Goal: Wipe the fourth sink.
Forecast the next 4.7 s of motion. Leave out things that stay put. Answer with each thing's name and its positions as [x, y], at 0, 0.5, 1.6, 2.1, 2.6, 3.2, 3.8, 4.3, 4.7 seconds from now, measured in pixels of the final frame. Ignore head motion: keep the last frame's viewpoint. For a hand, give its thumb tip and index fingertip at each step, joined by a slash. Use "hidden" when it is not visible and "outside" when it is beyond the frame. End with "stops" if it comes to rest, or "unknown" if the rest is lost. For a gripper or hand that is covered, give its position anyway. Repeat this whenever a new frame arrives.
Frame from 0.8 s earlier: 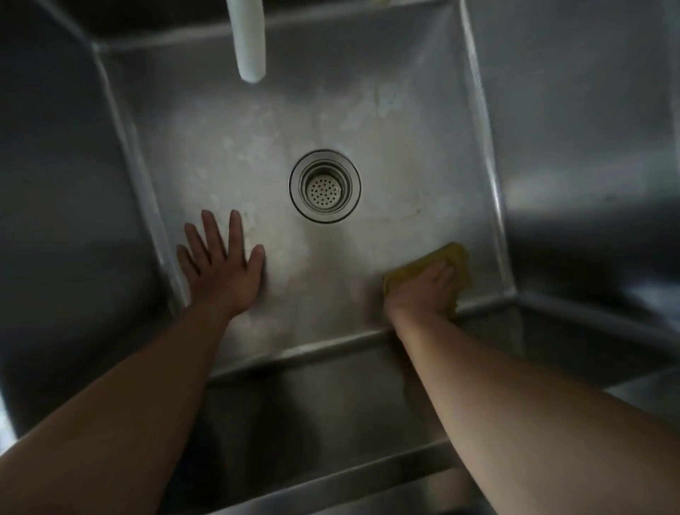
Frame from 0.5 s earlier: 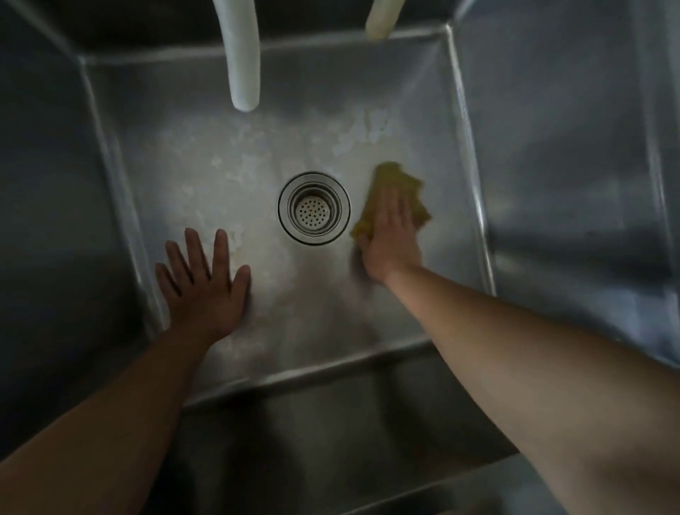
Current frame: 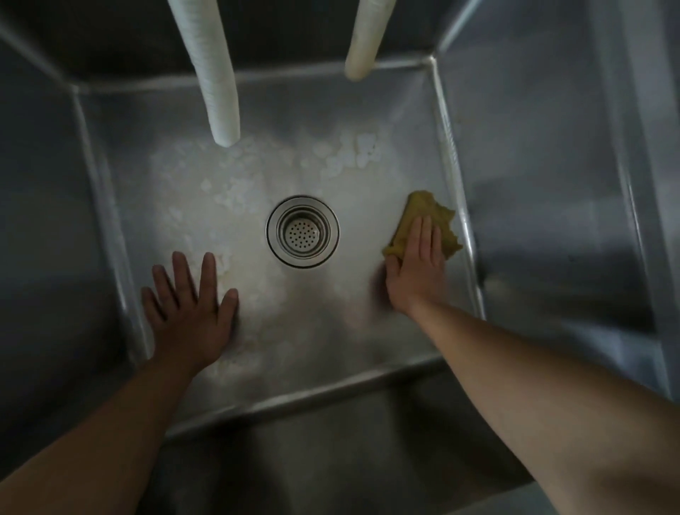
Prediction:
olive-yellow rag: [424, 225] [308, 198] [378, 259] [250, 400] [247, 321] [218, 287] [187, 299] [221, 293] [310, 273]
left hand: [232, 292]/[208, 257] [232, 293]/[207, 257] [196, 313]/[192, 264] [136, 503]/[131, 419] outside/[31, 502] outside/[26, 512] outside/[18, 514] outside/[23, 514] outside/[40, 512]
right hand: [395, 255]/[422, 220] [321, 236]/[304, 205] [353, 285]/[379, 254] [253, 390]/[255, 377] [277, 328]/[248, 301] [232, 309]/[222, 263] [185, 332]/[165, 302] [224, 321]/[202, 299] [303, 292]/[291, 263]

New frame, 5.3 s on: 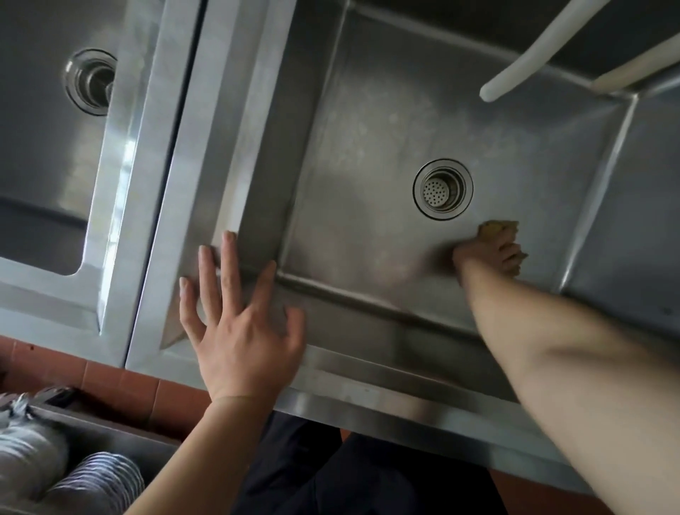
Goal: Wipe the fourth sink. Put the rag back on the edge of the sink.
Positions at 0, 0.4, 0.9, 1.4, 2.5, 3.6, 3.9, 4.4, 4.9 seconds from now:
olive-yellow rag: [498, 236] [422, 225] [493, 306] [640, 449] hidden hidden hidden hidden outside
left hand: [288, 308]/[269, 267] [286, 306]/[268, 267] [283, 310]/[266, 249] [443, 408]/[470, 323] unknown
right hand: [478, 243]/[510, 232] [416, 252]/[422, 217] [493, 310]/[496, 315] [620, 452]/[645, 450] unknown

